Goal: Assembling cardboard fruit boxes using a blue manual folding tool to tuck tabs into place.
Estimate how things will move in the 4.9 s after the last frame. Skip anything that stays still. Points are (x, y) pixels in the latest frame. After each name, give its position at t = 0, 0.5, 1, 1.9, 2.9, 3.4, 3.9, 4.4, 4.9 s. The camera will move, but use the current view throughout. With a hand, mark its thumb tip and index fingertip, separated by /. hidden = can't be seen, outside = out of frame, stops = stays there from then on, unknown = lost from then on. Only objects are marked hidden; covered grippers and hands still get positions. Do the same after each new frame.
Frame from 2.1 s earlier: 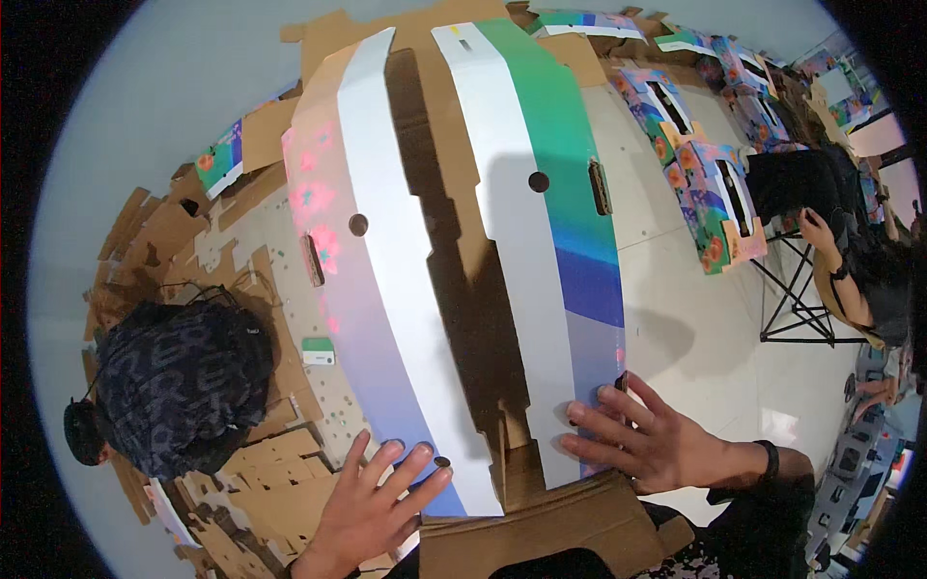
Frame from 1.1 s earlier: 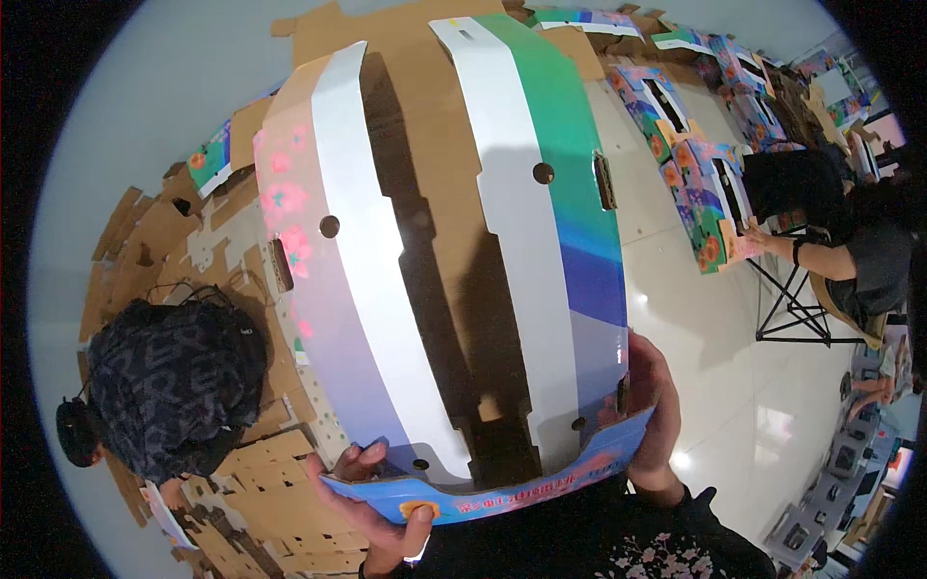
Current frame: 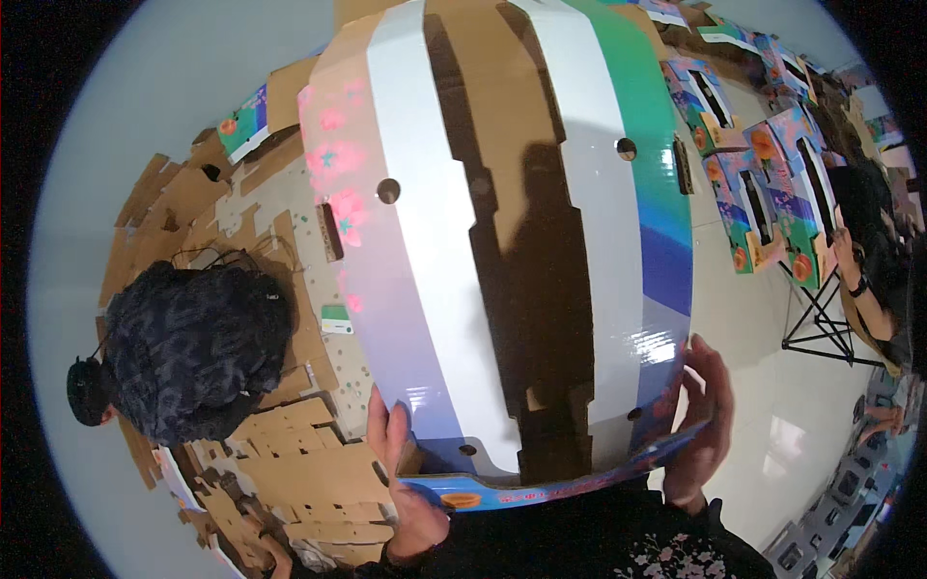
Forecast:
colorful cardboard peach box: (510, 253) (502, 256) (506, 239) (507, 262) (358, 125) (458, 192) (535, 233) (536, 211) (545, 209)
left hand: (405, 486)/(390, 403) (404, 466)/(363, 394) (503, 466)/(497, 430) (343, 311)/(349, 267) (206, 342)/(219, 275) (547, 424)/(538, 390) (309, 454)/(277, 428) (485, 416)/(475, 364) (404, 407)/(318, 368)
right hand: (716, 431)/(712, 343) (686, 414)/(667, 355) (595, 436)/(583, 399) (681, 241)/(658, 214) (764, 288)/(761, 233) (703, 274)/(654, 222) (667, 222)/(640, 154) (622, 414)/(631, 313) (656, 349)/(674, 314)

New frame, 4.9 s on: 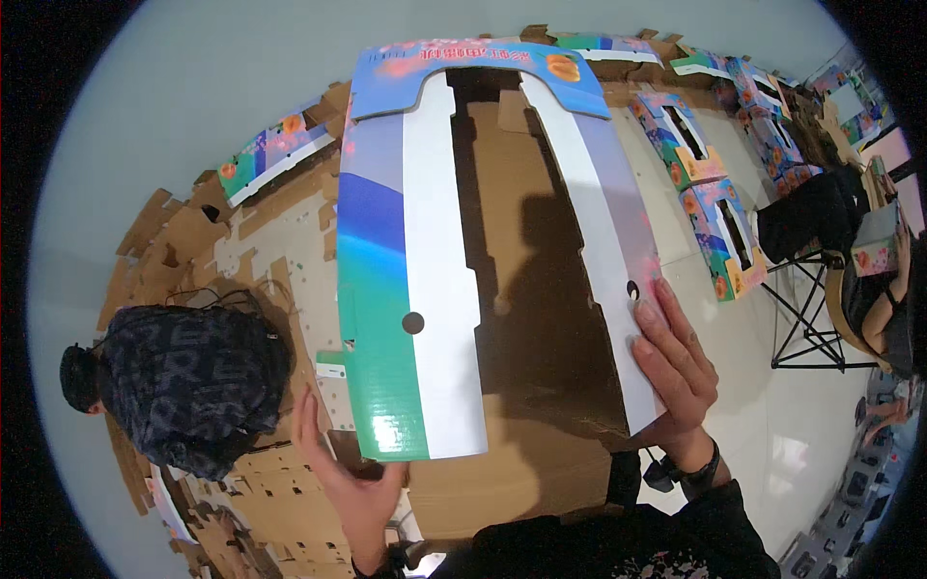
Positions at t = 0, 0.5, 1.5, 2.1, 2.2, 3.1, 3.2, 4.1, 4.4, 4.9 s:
colorful cardboard peach box: (507, 261) (480, 255) (486, 249) (486, 320) (482, 356) (486, 348) (489, 348) (501, 296) (681, 179) (707, 239)
left hand: (391, 439)/(314, 401) (411, 476)/(347, 449) (438, 460)/(375, 381) (431, 535)/(396, 456) (438, 558)/(388, 468) (437, 523)/(369, 466) (415, 540)/(354, 471) (451, 500)/(377, 427) (669, 402)/(574, 303) (554, 419)/(561, 352)
right hand: (612, 378)/(625, 344) (653, 397)/(690, 337) (593, 442)/(617, 384) (638, 490)/(632, 421) (637, 522)/(633, 437) (627, 476)/(641, 417) (637, 480)/(639, 427) (674, 420)/(703, 364) (721, 372)/(758, 304) (725, 259)/(729, 278)

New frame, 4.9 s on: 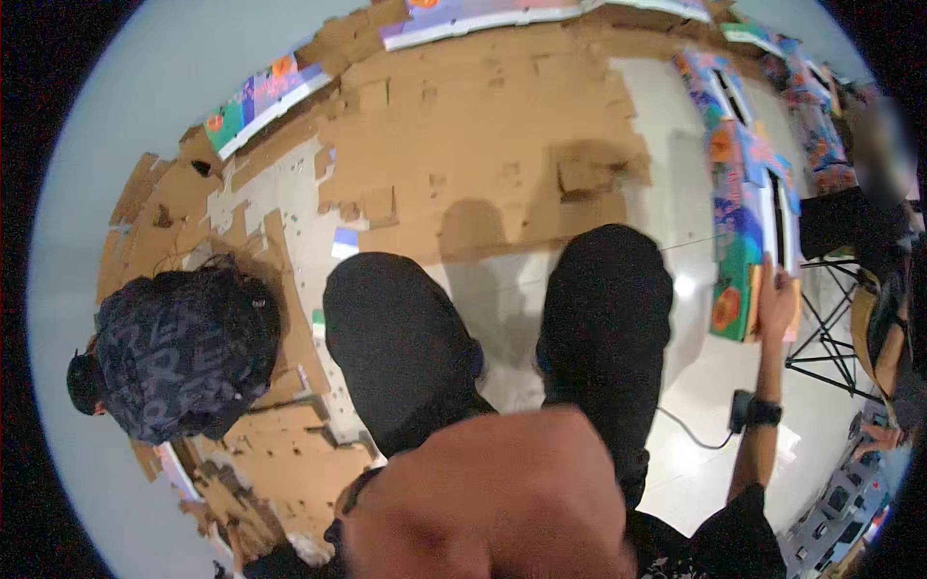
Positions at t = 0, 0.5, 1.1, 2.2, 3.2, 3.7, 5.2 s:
colorful cardboard peach box: (753, 232) (759, 226) (745, 230) (777, 218) stops
colorful cardboard peach box: (478, 145) (478, 145) (478, 145) (359, 142) (494, 278) (509, 345) (475, 291)
left hand: (567, 535)/(595, 460) (428, 263)/(442, 241) (409, 197)/(423, 202) (374, 225)/(401, 231) (419, 471)/(408, 464) (408, 508)/(401, 507) (407, 562)/(394, 554)
right hand: (769, 259)/(767, 278) (778, 260)/(785, 270) (754, 220)/(763, 210) (627, 115)/(620, 107) (670, 390)/(684, 356) (741, 392)/(764, 357) (657, 472)/(686, 418)

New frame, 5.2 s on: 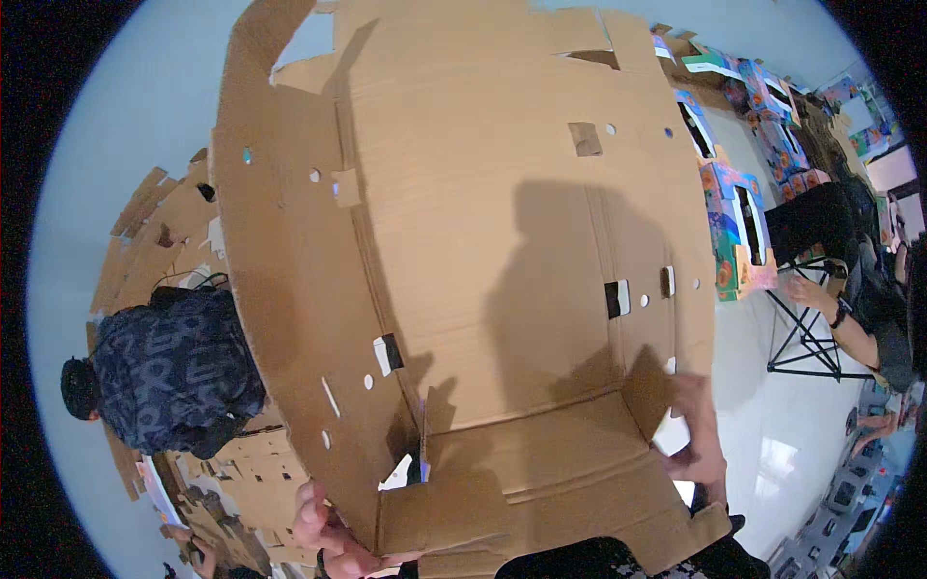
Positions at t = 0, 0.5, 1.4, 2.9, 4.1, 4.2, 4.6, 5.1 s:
colorful cardboard peach box: (471, 282) (485, 285) (480, 270) (477, 270) (511, 458) (523, 455) (488, 450) (397, 121)
left hand: (410, 537)/(398, 524) (406, 511)/(395, 492) (439, 513)/(472, 457) (375, 477)/(354, 407) (370, 365)/(299, 250) (339, 369)/(236, 279) (313, 404)/(306, 356) (154, 346)/(181, 262)
right hand: (645, 443)/(662, 384) (745, 382)/(731, 336) (613, 431)/(590, 419) (662, 427)/(651, 357) (675, 466)/(639, 420) (673, 463)/(642, 422) (671, 445)/(657, 388) (602, 443)/(670, 366)

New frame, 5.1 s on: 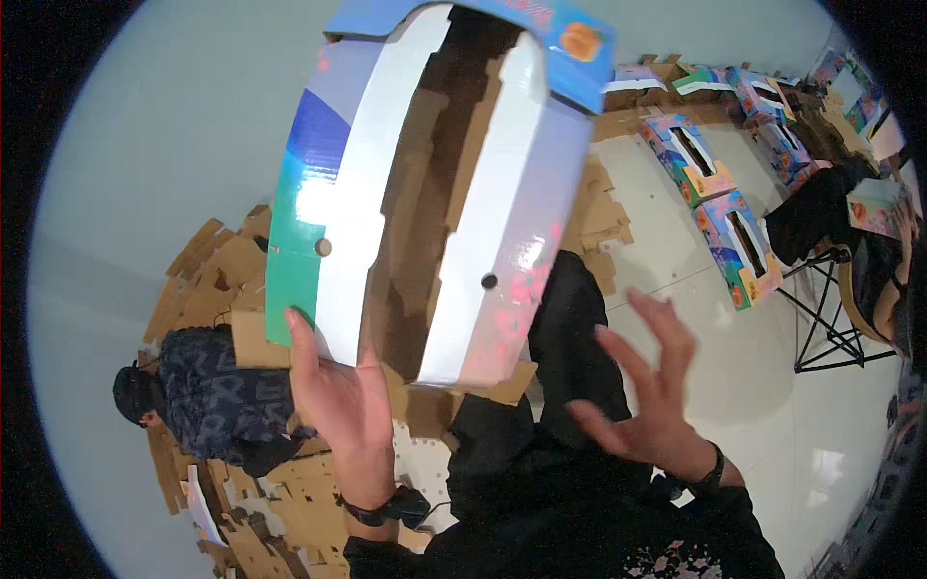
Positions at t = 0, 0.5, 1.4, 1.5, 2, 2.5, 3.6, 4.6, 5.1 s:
colorful cardboard peach box: (427, 203) (495, 270) (482, 279) (480, 282) (476, 286) (478, 273) (477, 268) (468, 271) (478, 276)
left hand: (282, 326)/(300, 281) (392, 332)/(404, 294) (460, 429)/(480, 447) (457, 432)/(471, 483) (448, 434)/(438, 446) (537, 411)/(538, 355) (544, 406)/(546, 353) (520, 399)/(500, 348) (522, 397)/(501, 357)
right hand: (580, 402)/(604, 330) (572, 335)/(574, 271) (568, 432)/(549, 385) (564, 432)/(548, 388) (557, 433)/(541, 390) (580, 410)/(558, 380) (402, 156)/(448, 151) (505, 151)/(503, 106) (580, 149)/(570, 135)

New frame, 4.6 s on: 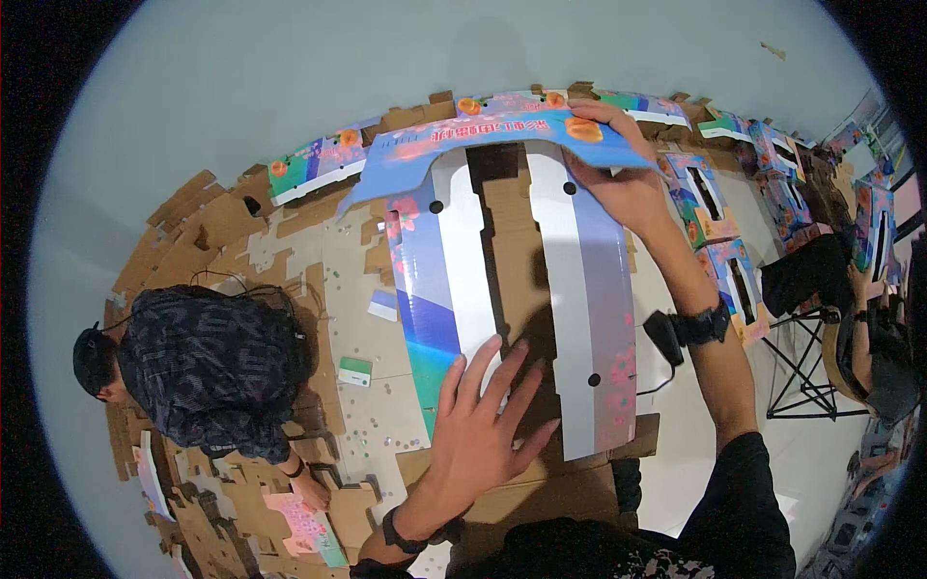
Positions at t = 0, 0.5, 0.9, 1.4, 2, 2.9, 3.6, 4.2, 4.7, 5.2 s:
colorful cardboard peach box: (514, 282) (518, 288) (527, 286) (527, 279) (520, 278) (513, 283) (517, 288) (514, 291) (503, 290) (490, 289)
left hand: (545, 424)/(535, 370) (547, 422)/(532, 379) (548, 425)/(530, 387) (592, 476)/(603, 395) (542, 434)/(590, 395) (544, 463)/(566, 393) (436, 261)/(396, 215) (395, 222)/(402, 219) (426, 483)/(403, 452) (475, 518)/(448, 481)
right hand: (570, 161)/(582, 115) (652, 180)/(641, 163) (675, 68)/(641, 67) (628, 137)/(598, 124) (626, 174)/(621, 164) (610, 191)/(601, 182) (607, 192)/(601, 180) (607, 207)/(607, 184) (631, 448)/(636, 410) (598, 491)/(609, 453)

